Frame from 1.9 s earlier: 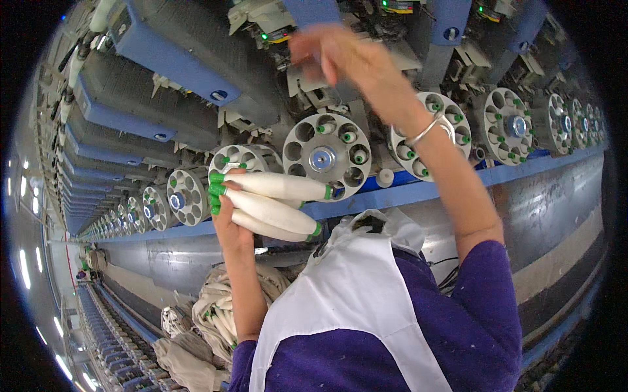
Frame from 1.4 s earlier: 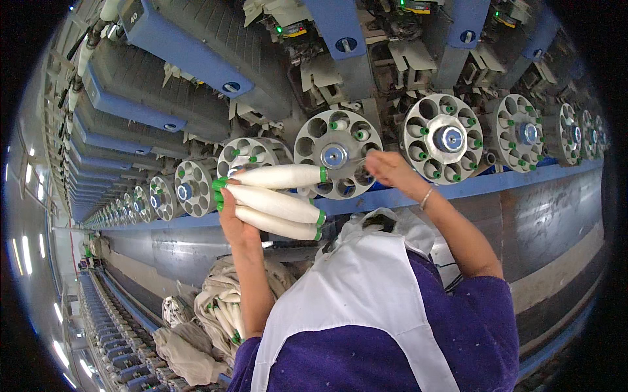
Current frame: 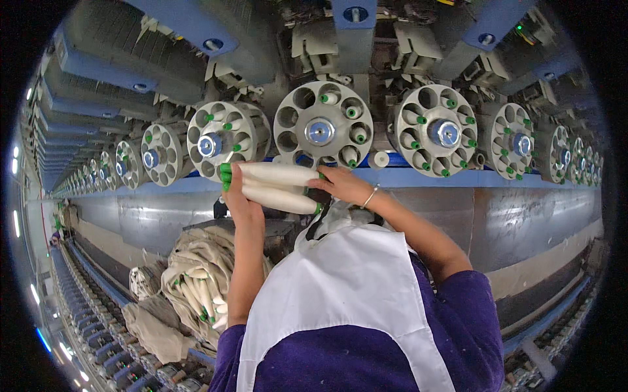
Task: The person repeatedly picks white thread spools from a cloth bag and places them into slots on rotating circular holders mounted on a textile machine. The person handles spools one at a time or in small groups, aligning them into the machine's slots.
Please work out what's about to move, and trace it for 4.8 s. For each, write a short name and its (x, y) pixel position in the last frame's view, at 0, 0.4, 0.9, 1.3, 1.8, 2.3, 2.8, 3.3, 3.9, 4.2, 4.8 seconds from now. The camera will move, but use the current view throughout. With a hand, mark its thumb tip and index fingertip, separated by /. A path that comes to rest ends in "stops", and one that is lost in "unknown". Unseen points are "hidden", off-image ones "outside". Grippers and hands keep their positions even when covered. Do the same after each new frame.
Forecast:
bunch of white thread spools with green tips: (273, 186) (270, 200) (278, 195) (267, 195) (268, 181) (271, 200) (277, 196) (289, 183) (279, 200) (280, 198) (342, 165)
left hand: (235, 165)/(241, 163) (227, 193)/(240, 186) (236, 188)/(246, 184) (228, 189)/(236, 185) (245, 163)/(244, 157) (225, 188)/(234, 191) (233, 187)/(243, 190) (260, 157)/(264, 148) (229, 194)/(236, 189) (229, 193)/(236, 188) (351, 163)/(338, 152)
right hand: (308, 185)/(316, 177) (339, 148)/(335, 154) (316, 166)/(316, 162) (352, 149)/(353, 147) (314, 150)/(309, 145) (318, 186)/(326, 193) (342, 136)/(341, 149) (310, 158)/(311, 157) (317, 164)/(321, 176) (326, 175)/(330, 172) (332, 96)/(334, 93)

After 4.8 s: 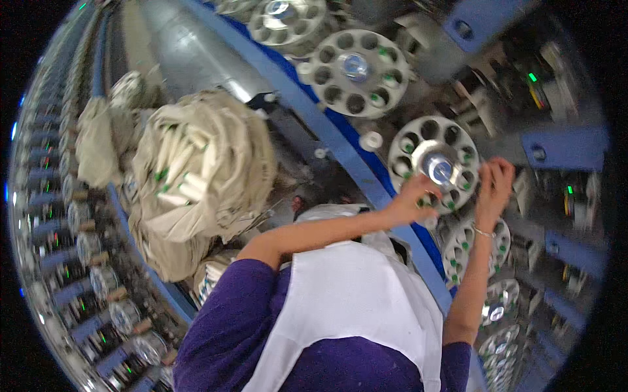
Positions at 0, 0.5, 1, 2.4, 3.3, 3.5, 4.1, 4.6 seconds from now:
bunch of white thread spools with green tips: hidden (174, 162) (174, 162) (178, 156) (143, 106) (164, 72) (201, 27) (189, 36)
white thread spool with green tip: hidden hidden hidden (179, 146) (236, 68) (237, 60) hidden hidden
left hand: (433, 212)/(435, 195) (226, 194)/(220, 182) (174, 193)/(171, 198) (176, 159)/(179, 157) (161, 126)/(152, 117) (144, 80)/(155, 77) (174, 15)/(193, 16) (184, 15)/(207, 14)
right hand: (480, 167)/(481, 167) (450, 169)/(451, 160) (320, 130)/(316, 126) (185, 137)/(178, 138) (233, 77)/(242, 72) (248, 55)/(243, 67) (296, 60)/(293, 75) (316, 92)/(308, 97)

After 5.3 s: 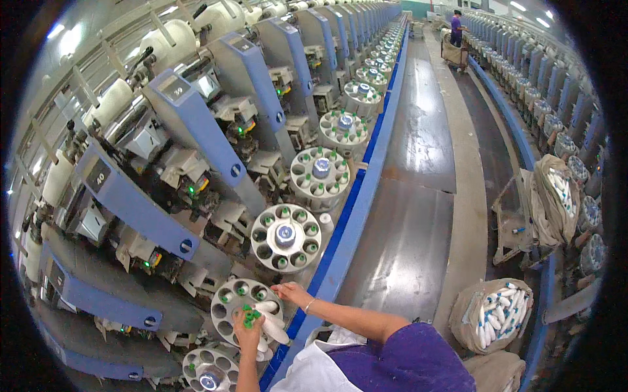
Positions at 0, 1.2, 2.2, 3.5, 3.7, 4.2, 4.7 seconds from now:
bunch of white thread spools with green tips: (267, 321) (243, 368) (240, 365) (242, 368) (254, 366) (254, 365) (250, 356)
left hand: (262, 320)/(252, 310) (212, 377)/(210, 372) (213, 376)/(211, 372) (210, 372)/(210, 372) (221, 373)/(222, 371) (221, 372)/(222, 371) (222, 359)/(221, 359)
right hand: (276, 286)/(274, 293) (256, 301)/(259, 305) (260, 325)/(268, 328) (269, 332)/(279, 332) (263, 313)/(272, 320) (279, 323)/(280, 319) (258, 315)/(256, 317)

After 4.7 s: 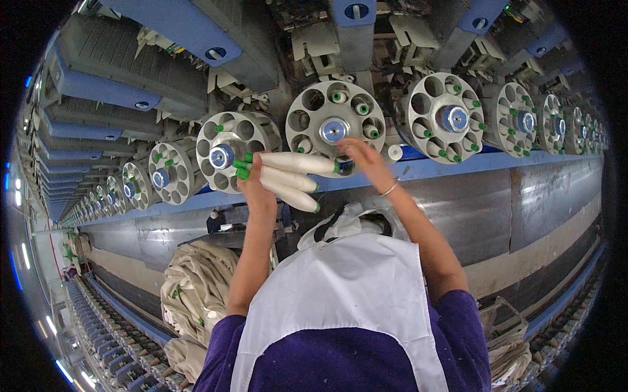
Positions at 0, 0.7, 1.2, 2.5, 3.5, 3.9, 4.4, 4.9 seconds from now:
bunch of white thread spools with green tips: (289, 177) (284, 179) (291, 185) (305, 177) (258, 143) (289, 123) hidden hidden
left hand: (258, 156)/(256, 153) (261, 162)/(259, 159) (263, 151)/(273, 155) (269, 146)/(277, 150) (204, 122)/(216, 119) (262, 103)/(269, 100) (314, 79)/(317, 101) (236, 213)/(241, 203)
right hand: (346, 152)/(339, 147) (368, 139)/(361, 150) (312, 175)/(312, 169) (376, 153)/(373, 163) (364, 135)/(363, 150) (322, 125)/(324, 128) (326, 114)/(313, 116) (350, 115)/(344, 109)

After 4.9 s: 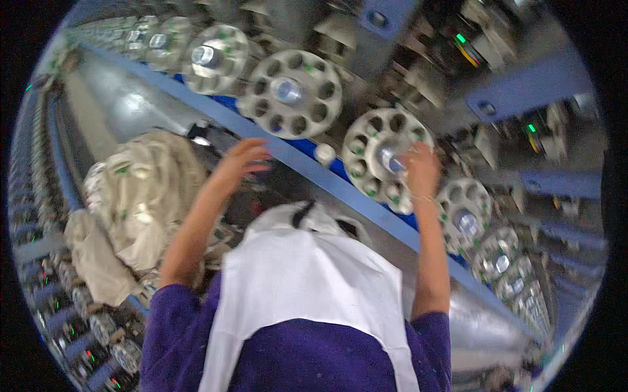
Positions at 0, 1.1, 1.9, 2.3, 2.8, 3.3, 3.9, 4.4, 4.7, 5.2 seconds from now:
white thread spool with green tip: hidden (347, 177) (442, 140) (524, 156) (523, 171) (448, 174) (402, 160) (416, 170) (407, 171) (401, 190)
left hand: (259, 150)/(266, 144) (341, 186)/(346, 168) (436, 103)/(433, 106) (552, 112)/(537, 105) (535, 106)/(519, 104) (416, 115)/(418, 124) (375, 124)/(377, 137) (382, 178)/(391, 162) (394, 180)/(416, 176) (391, 195)/(394, 194)
right hand: (406, 157)/(406, 149) (341, 174)/(349, 153) (440, 192)/(461, 162) (505, 214)/(513, 182) (496, 225)/(528, 229) (476, 225)/(482, 227) (444, 212)/(463, 202) (416, 201)/(435, 188) (400, 197)/(417, 184) (390, 203)/(406, 200)

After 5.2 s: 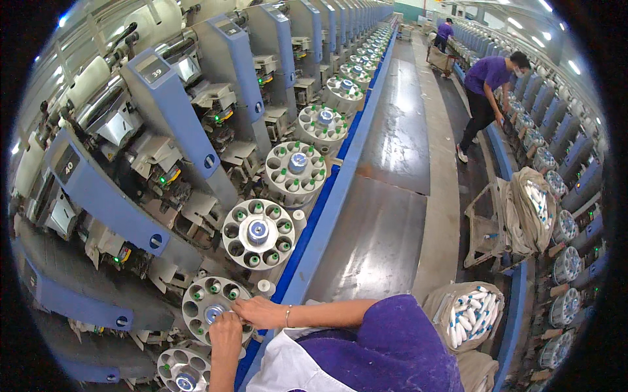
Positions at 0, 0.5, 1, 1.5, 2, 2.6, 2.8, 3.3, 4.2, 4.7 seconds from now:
white thread spool with green tip: (229, 316) (226, 319) (229, 311) (229, 309) (198, 274) (211, 290) (215, 298) (295, 299) (241, 328) hidden
left hand: (233, 323)/(232, 322) (225, 321)/(223, 322) (236, 324)/(233, 323) (245, 323)/(238, 314) (169, 310)/(161, 305) (217, 296)/(213, 291) (225, 304)/(221, 304) (209, 317)/(206, 317) (248, 326)/(237, 324) outside
right hand: (243, 321)/(237, 308) (234, 328)/(232, 313) (246, 312)/(243, 297) (253, 311)/(240, 297) (229, 279)/(223, 261) (228, 294)/(227, 278) (233, 299)/(229, 284) (312, 284)/(316, 292) (292, 323)/(287, 320) (285, 340)/(282, 340)

